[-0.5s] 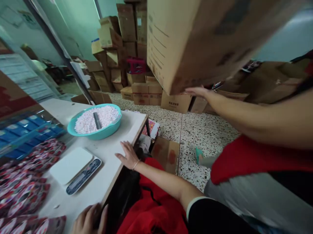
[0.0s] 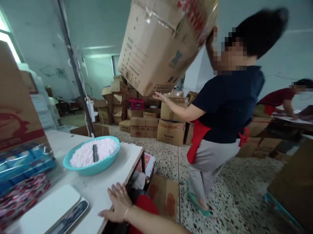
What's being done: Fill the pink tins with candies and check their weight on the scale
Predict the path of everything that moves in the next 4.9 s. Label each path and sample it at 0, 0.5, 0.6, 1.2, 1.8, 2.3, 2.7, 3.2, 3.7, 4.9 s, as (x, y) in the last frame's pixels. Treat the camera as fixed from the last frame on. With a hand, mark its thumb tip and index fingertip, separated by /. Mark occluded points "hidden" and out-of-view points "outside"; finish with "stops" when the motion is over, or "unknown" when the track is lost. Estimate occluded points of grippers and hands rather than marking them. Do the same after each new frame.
pink oval tin: hidden hidden hidden hidden hidden (23, 206) (39, 197) (56, 196) (56, 199) (55, 203)
right hand: (100, 215)/(108, 188) (99, 222)/(107, 195) (100, 220)/(107, 197) (94, 206)/(97, 194) (77, 227)/(78, 219) outside/(70, 230) (73, 229)/(77, 207) (85, 209)/(86, 200) (86, 208)/(86, 201) (85, 209)/(85, 208)

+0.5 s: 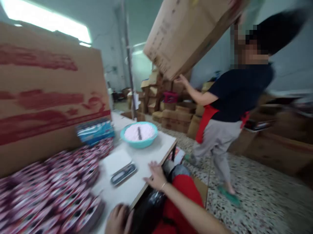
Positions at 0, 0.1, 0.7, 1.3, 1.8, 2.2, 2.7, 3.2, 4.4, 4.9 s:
pink oval tin: hidden hidden hidden hidden (104, 153) (113, 150) (121, 153) (121, 155) (120, 157) (126, 161)
right hand: (144, 181)/(148, 166) (144, 180)/(148, 167) (140, 170)/(141, 162) (132, 177)/(132, 173) (126, 188)/(127, 178) (130, 177)/(131, 165) (136, 168)/(136, 163) (136, 168)/(136, 164) (135, 169)/(134, 169) (142, 170)/(141, 171)

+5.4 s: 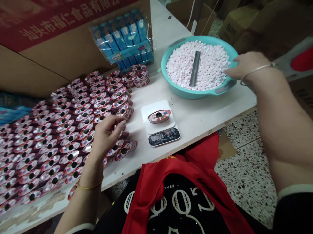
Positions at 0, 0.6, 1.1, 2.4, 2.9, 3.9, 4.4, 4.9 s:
pink oval tin: hidden hidden hidden hidden hidden (132, 75) (155, 105) (156, 112)
handful of pale candies: hidden (211, 69) (211, 64) (170, 102) (174, 110) (181, 126) (185, 131) (189, 127)
left hand: (124, 122)/(125, 121) (131, 119)/(132, 116) (138, 116)/(140, 116) (132, 125)/(134, 124) (135, 123)/(136, 124) (137, 76)/(137, 77) (154, 108)/(152, 108) (130, 110)/(128, 106)

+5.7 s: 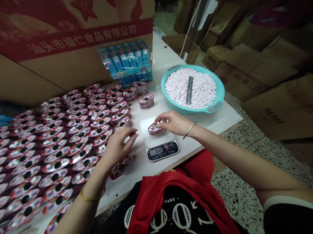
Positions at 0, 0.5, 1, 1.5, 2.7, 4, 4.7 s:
pink oval tin: hidden hidden hidden hidden hidden (141, 87) (159, 119)
handful of pale candies: (160, 122) (180, 118) (186, 132) hidden hidden hidden hidden
left hand: (137, 136)/(138, 133) (138, 136)/(139, 134) (150, 142)/(152, 129) (148, 133)/(151, 123) (136, 127)/(137, 122) (143, 92)/(145, 86) (161, 120)/(157, 116)
right hand: (157, 125)/(155, 125) (175, 111)/(174, 114) (182, 127)/(183, 129) (161, 117)/(160, 118) (210, 92)/(207, 90) (179, 127)/(174, 130) (194, 99)/(200, 94)

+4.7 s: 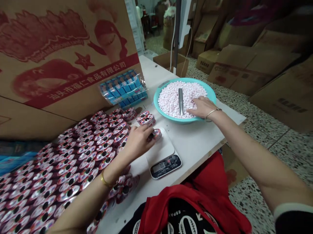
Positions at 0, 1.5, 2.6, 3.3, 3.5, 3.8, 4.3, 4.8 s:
pink oval tin: (155, 135) (151, 143) (151, 143) (153, 140) (148, 119) (140, 110) stops
pink oval tin: hidden hidden hidden hidden hidden hidden (126, 111) (157, 141)
handful of pale candies: hidden (156, 138) (159, 137) (181, 145) (183, 146) (185, 154) (184, 152) (188, 154)
left hand: (157, 136)/(154, 132) (134, 158)/(135, 152) (137, 155)/(139, 150) (156, 147)/(155, 134) (148, 124)/(148, 114) (142, 109)/(141, 105) (129, 110)/(129, 105) (160, 146)/(159, 134)
right hand: (188, 109)/(193, 102) (155, 140)/(151, 140) (156, 138)/(154, 139) (174, 138)/(172, 138) (179, 141)/(178, 141) (180, 148)/(179, 147) (181, 148)/(180, 144) (184, 154)/(182, 150)

